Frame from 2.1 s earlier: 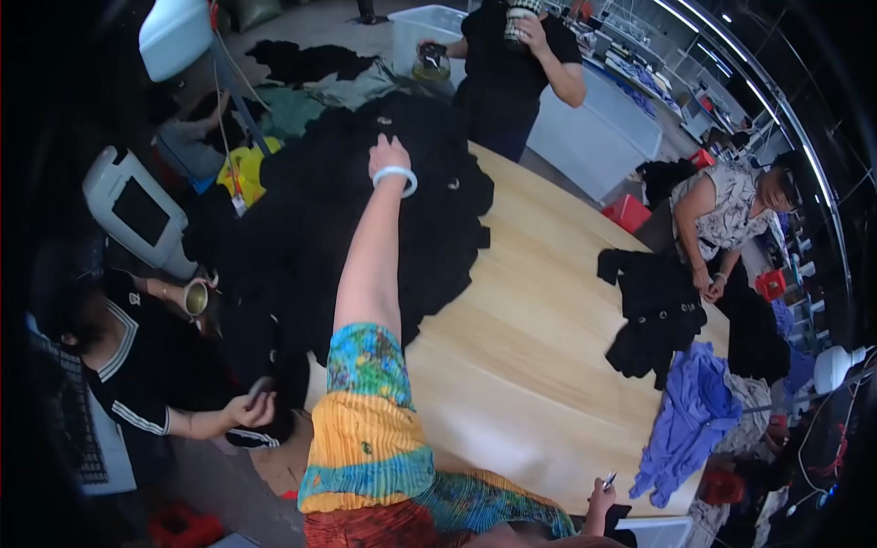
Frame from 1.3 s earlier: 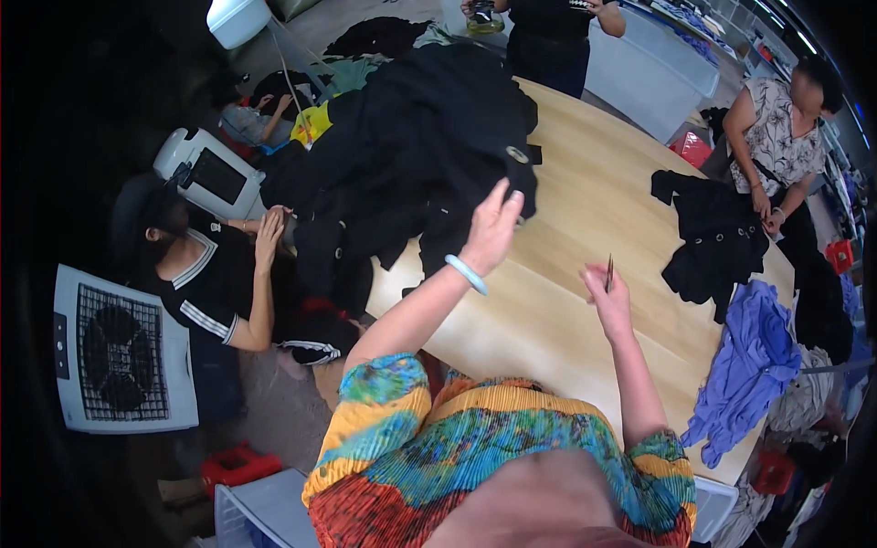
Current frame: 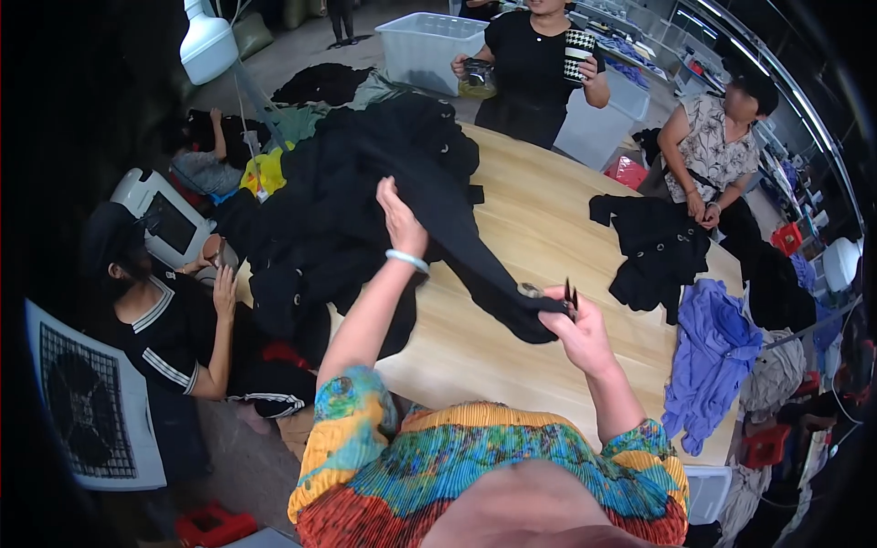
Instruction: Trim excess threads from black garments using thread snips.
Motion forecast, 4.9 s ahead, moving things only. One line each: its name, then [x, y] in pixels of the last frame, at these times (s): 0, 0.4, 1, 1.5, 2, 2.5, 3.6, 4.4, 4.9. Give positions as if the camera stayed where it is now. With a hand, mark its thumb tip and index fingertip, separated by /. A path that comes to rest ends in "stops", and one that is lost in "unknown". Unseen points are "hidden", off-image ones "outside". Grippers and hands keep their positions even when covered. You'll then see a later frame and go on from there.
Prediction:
black buttoned garment: [459, 233] [517, 287] [642, 297] [519, 358] [512, 355] [534, 350] [519, 348] stops
thread snips: [570, 300] [703, 348] [657, 338] [628, 331] [542, 331] [591, 271] [586, 297] [612, 293] [599, 311]
left hand: [417, 203]/[393, 176] [392, 175]/[372, 155] [517, 126]/[540, 134] [439, 291]/[434, 284] [527, 323]/[531, 317] [542, 301]/[571, 285] [551, 312]/[556, 291] [562, 303]/[563, 302] [546, 309]/[545, 311]
right hand: [543, 316]/[539, 300] [690, 373]/[690, 344] [771, 420]/[765, 372] [607, 342]/[618, 356] [530, 338]/[533, 315] [592, 286]/[573, 255] [568, 309]/[562, 303] [594, 307]/[589, 302] [597, 324]/[593, 321]

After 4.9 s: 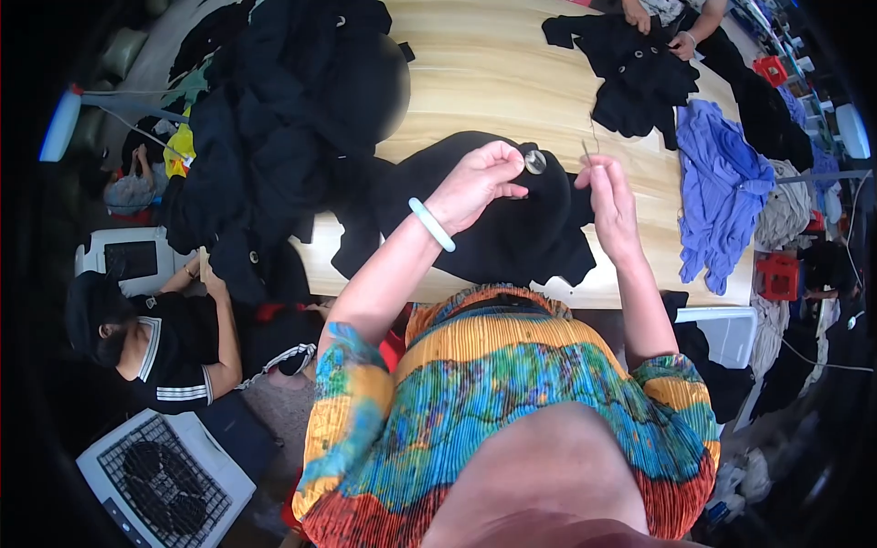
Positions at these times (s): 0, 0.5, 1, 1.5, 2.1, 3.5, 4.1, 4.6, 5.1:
black buttoned garment: [507, 226] [504, 230] [504, 232] [510, 224] [526, 225] [510, 230] stops
thread snips: [592, 151] [554, 196] [555, 184] [593, 140] [635, 126] [603, 135] [583, 142] [555, 189] [543, 185]
left hand: [522, 162]/[521, 165] [531, 169]/[530, 170] [534, 172]/[534, 174] [521, 144]/[522, 135] [533, 198]/[550, 162] [531, 170]/[529, 177] [536, 179]/[535, 191] [523, 161]/[526, 165] [525, 165]/[527, 166]
right hand: [593, 168]/[587, 165] [560, 194]/[543, 204] [560, 184]/[544, 196] [568, 148]/[578, 132] [617, 135]/[617, 119] [591, 146]/[592, 142] [562, 151]/[569, 135] [556, 204]/[566, 192] [542, 195]/[554, 186]

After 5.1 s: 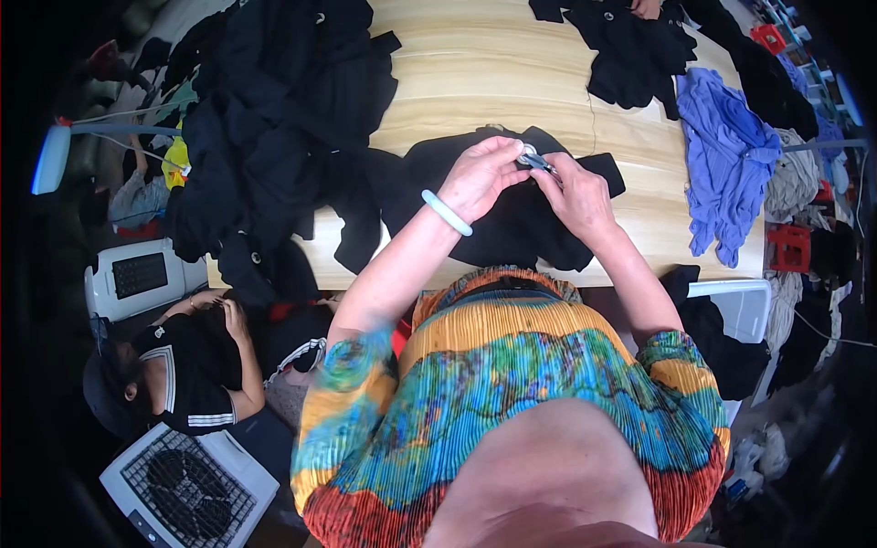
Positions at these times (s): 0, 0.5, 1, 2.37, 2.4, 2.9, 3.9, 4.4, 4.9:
thread snips: [539, 163] [558, 149] [586, 135] [633, 86] [639, 85] [592, 124] [546, 150] [538, 181] [545, 176]
left hand: [518, 144]/[521, 145] [488, 114]/[497, 119] [506, 150]/[521, 134] [506, 167]/[527, 189] [505, 174]/[531, 198] [513, 192]/[530, 177] [516, 172]/[516, 168] [513, 159]/[518, 162] [526, 168]/[525, 173]
right hand: [538, 173]/[550, 163] [540, 165]/[547, 138] [564, 148]/[567, 127] [621, 110]/[610, 90] [628, 102]/[617, 83] [585, 151]/[567, 121] [540, 171]/[530, 157] [552, 191]/[537, 200] [553, 182]/[540, 190]

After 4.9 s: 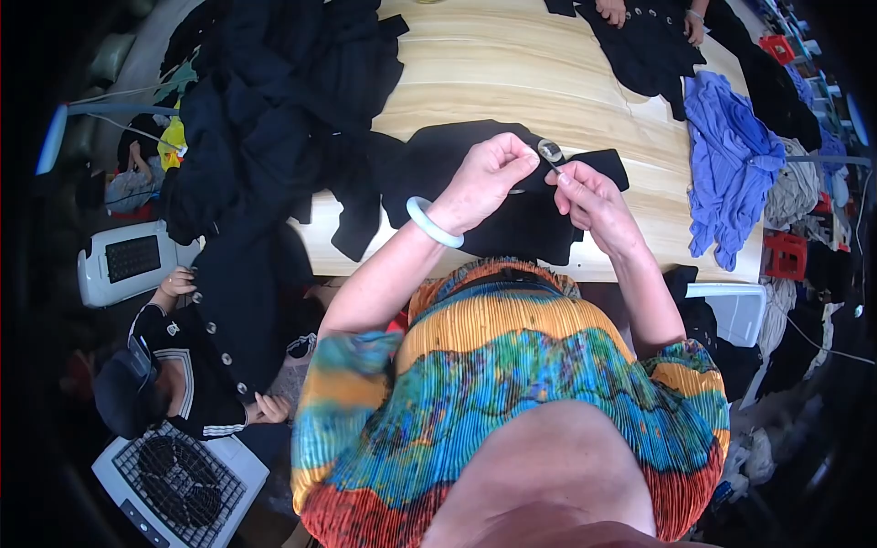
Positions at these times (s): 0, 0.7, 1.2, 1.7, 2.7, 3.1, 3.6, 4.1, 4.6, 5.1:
black buttoned garment: [507, 212] [514, 196] [513, 195] [519, 212] [510, 195] [509, 201] [512, 206] [512, 205] [507, 195] [515, 198]
thread snips: [555, 167] [599, 126] [635, 119] [583, 129] [582, 119] [556, 162] [557, 161] [550, 156] [582, 124] [597, 121]
left hand: [537, 158]/[536, 163] [518, 117]/[526, 118] [527, 168]/[557, 145] [545, 177]/[550, 146] [523, 147]/[525, 147] [535, 146]/[537, 148] [541, 162]/[538, 164] [534, 159]/[534, 161] [523, 125]/[529, 127] [511, 170]/[531, 138]
right hand: [563, 174]/[550, 181] [572, 140]/[583, 122] [608, 125]/[619, 102] [566, 154]/[556, 120] [575, 132]/[580, 119] [572, 174]/[557, 176] [563, 167]/[558, 178] [559, 160]/[552, 173] [562, 142]/[570, 120] [574, 132]/[586, 111]

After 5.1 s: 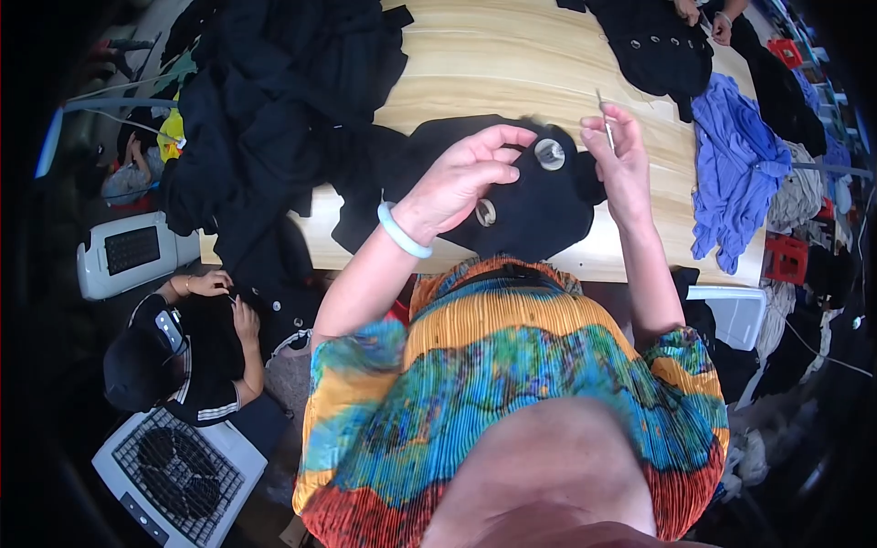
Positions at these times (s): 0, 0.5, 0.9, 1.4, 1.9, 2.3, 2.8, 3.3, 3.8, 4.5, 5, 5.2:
thread snips: [606, 123] [571, 135] [575, 139] [579, 142] [560, 170] [552, 159] [606, 123] [601, 126] [559, 160] [565, 148] [555, 150] [550, 157]
left hand: [518, 173]/[538, 140] [529, 178]/[541, 156] [537, 173]/[538, 156] [526, 155]/[527, 160] [539, 159]/[538, 161] [532, 170]/[530, 172] [510, 131]/[523, 134] [513, 171]/[524, 138] [510, 186]/[526, 146] [516, 174]/[519, 155] [510, 154]/[511, 157] [499, 144]/[501, 145]
right hand: [582, 134]/[594, 112] [564, 166]/[550, 133] [559, 164]/[554, 133] [583, 157]/[577, 149] [576, 176]/[559, 187] [567, 171]/[554, 182] [586, 137]/[595, 129] [585, 137]/[587, 122] [548, 182]/[547, 136] [546, 168]/[552, 137] [540, 163]/[549, 138] [544, 171]/[556, 149]

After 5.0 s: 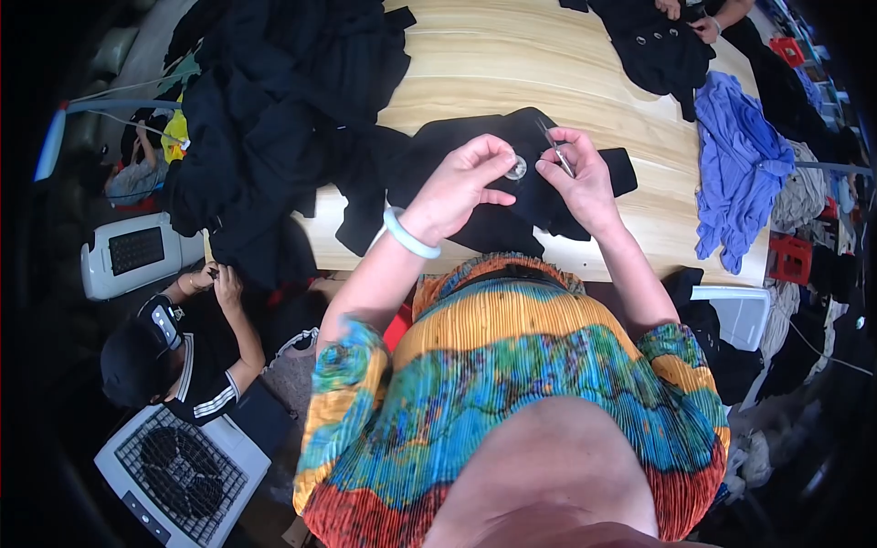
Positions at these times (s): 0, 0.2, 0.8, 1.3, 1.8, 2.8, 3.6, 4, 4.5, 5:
thread snips: [556, 149] [552, 156] [538, 163] [547, 139] [557, 138] [558, 137] [558, 141] [558, 140] [550, 145] [549, 151]
left hand: [511, 154]/[512, 157] [500, 145]/[502, 145] [503, 145]/[507, 147] [505, 155]/[512, 134] [517, 158]/[519, 131] [512, 155]/[512, 149] [510, 159]/[509, 165] [508, 175]/[502, 170] [515, 171]/[515, 164] [508, 168]/[506, 171]
right hand: [541, 163]/[551, 137] [546, 171]/[558, 148] [540, 174]/[546, 160] [541, 161]/[537, 131] [543, 162]/[546, 133] [548, 158]/[545, 141] [548, 164]/[545, 145] [549, 159]/[547, 143] [536, 166]/[538, 150] [545, 169]/[545, 159]

